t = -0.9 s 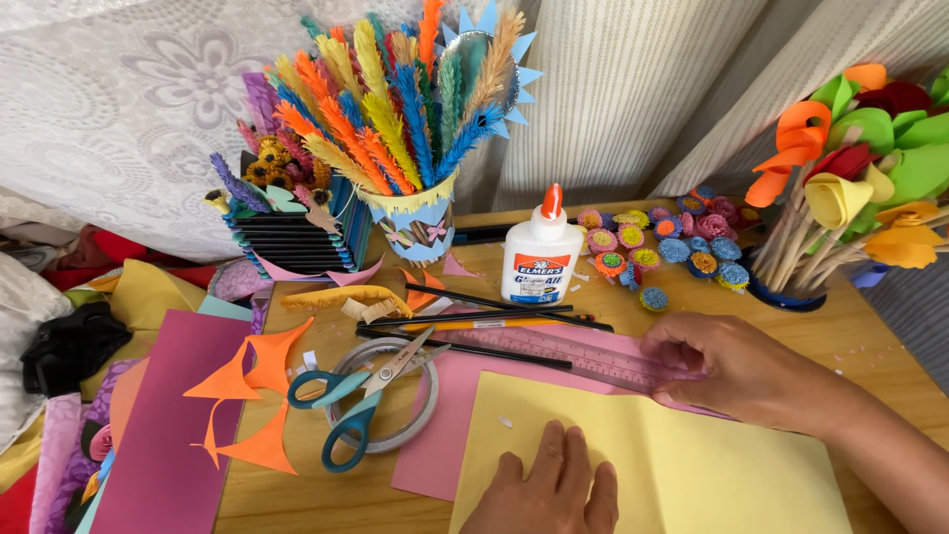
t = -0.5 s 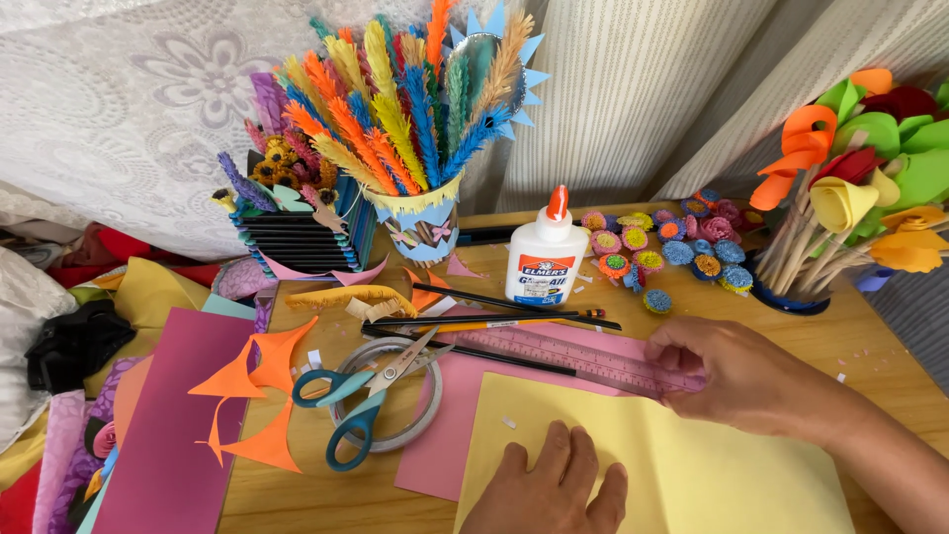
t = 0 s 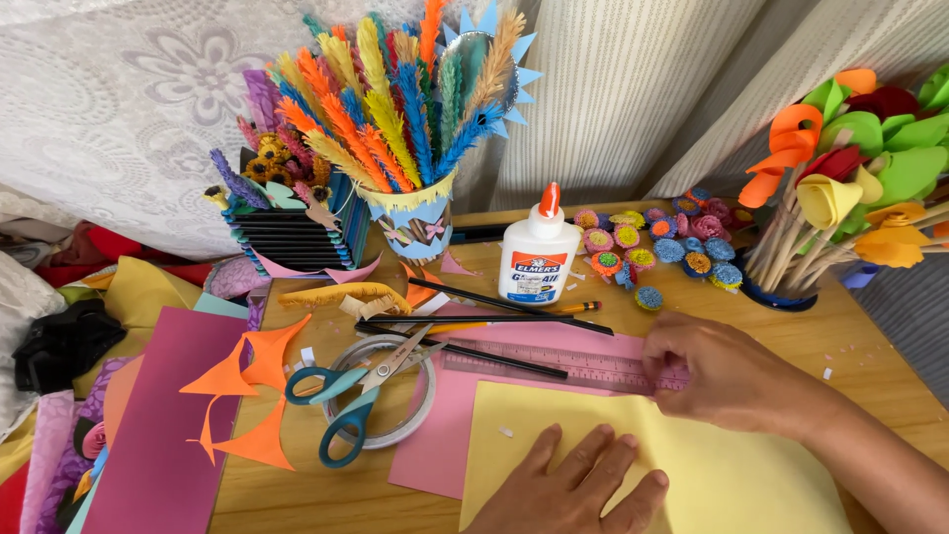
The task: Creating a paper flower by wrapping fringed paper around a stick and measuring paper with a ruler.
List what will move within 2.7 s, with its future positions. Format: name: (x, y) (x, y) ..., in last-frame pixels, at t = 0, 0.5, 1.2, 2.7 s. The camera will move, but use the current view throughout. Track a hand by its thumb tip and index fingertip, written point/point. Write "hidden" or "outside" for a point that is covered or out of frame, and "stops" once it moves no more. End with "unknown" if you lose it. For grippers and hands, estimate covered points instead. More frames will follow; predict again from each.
transparent pink ruler: (571, 368) (572, 371) (572, 364) (647, 397)
left hand: (634, 529)/(656, 479) (625, 505)/(647, 483) (644, 525)/(661, 488) (605, 520)/(638, 479)
right hand: (673, 400)/(660, 379) (641, 409)/(641, 371) (644, 386)/(624, 377) (688, 421)/(687, 397)

